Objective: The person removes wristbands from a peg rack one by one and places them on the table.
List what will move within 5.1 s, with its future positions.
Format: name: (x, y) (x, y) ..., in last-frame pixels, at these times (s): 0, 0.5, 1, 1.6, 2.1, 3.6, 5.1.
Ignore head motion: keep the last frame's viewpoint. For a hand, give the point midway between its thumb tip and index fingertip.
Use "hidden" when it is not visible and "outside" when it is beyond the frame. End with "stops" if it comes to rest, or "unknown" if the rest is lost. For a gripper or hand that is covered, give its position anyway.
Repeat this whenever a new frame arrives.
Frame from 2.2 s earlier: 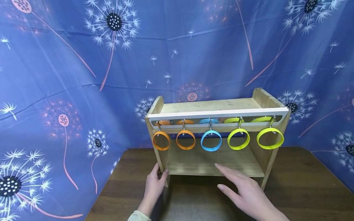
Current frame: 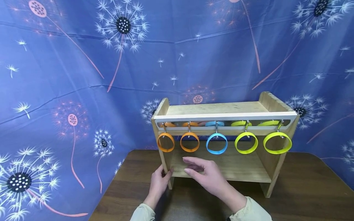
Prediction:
orange wristband: (166, 142) (166, 142) (166, 142) (166, 142) (166, 142) (172, 158) (242, 182)
right hand: (186, 166) (182, 165) (179, 164) (176, 158) (173, 152) (182, 162) (256, 189)

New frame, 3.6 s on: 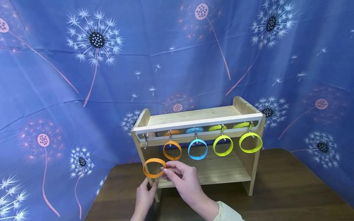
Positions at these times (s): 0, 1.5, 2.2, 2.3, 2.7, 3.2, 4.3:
orange wristband: (154, 168) (225, 182) (246, 189) (249, 192) (254, 198) (255, 202) (256, 203)
right hand: (165, 171) (237, 188) (260, 196) (264, 198) (268, 204) (269, 209) (267, 203)

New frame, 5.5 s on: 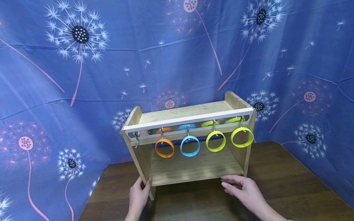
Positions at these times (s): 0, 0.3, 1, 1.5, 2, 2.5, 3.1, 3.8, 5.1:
orange wristband: (164, 148) (164, 148) (164, 148) (164, 148) (164, 148) (164, 148) (164, 148) (165, 148) (172, 162)
right hand: (227, 184) (221, 181) (201, 175) (190, 172) (184, 166) (180, 161) (177, 155) (174, 155) (184, 163)

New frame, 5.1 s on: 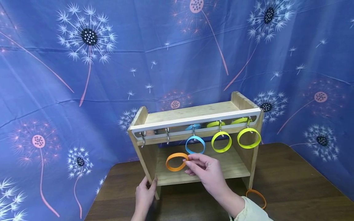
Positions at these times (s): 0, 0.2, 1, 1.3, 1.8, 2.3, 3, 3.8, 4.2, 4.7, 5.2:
orange wristband: (177, 162) (184, 166) (218, 174) (226, 180) (234, 193) (238, 203) (242, 206) stops
right hand: (189, 163) (196, 166) (230, 175) (239, 181) (247, 195) (251, 204) (253, 209) (254, 210) (249, 204) (243, 193) (240, 186)

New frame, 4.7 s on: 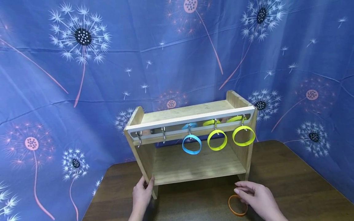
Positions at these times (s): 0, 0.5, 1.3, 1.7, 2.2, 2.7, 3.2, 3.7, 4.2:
right hand: (239, 190) (235, 183) (227, 173) (224, 170) (219, 165) (215, 161) (210, 157) (206, 154) (201, 153)

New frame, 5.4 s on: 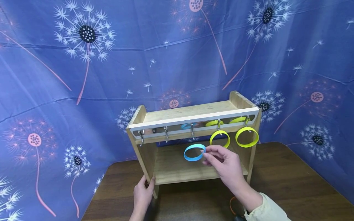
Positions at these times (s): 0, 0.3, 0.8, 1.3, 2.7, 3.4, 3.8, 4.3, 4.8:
blue wristband: (195, 152) (199, 155) (208, 161) (219, 165) (250, 181) (266, 194) (272, 202) (274, 208) (274, 209)
right hand: (208, 155) (213, 157) (222, 162) (233, 167) (266, 183) (282, 196) (289, 205) (290, 214) (291, 217)

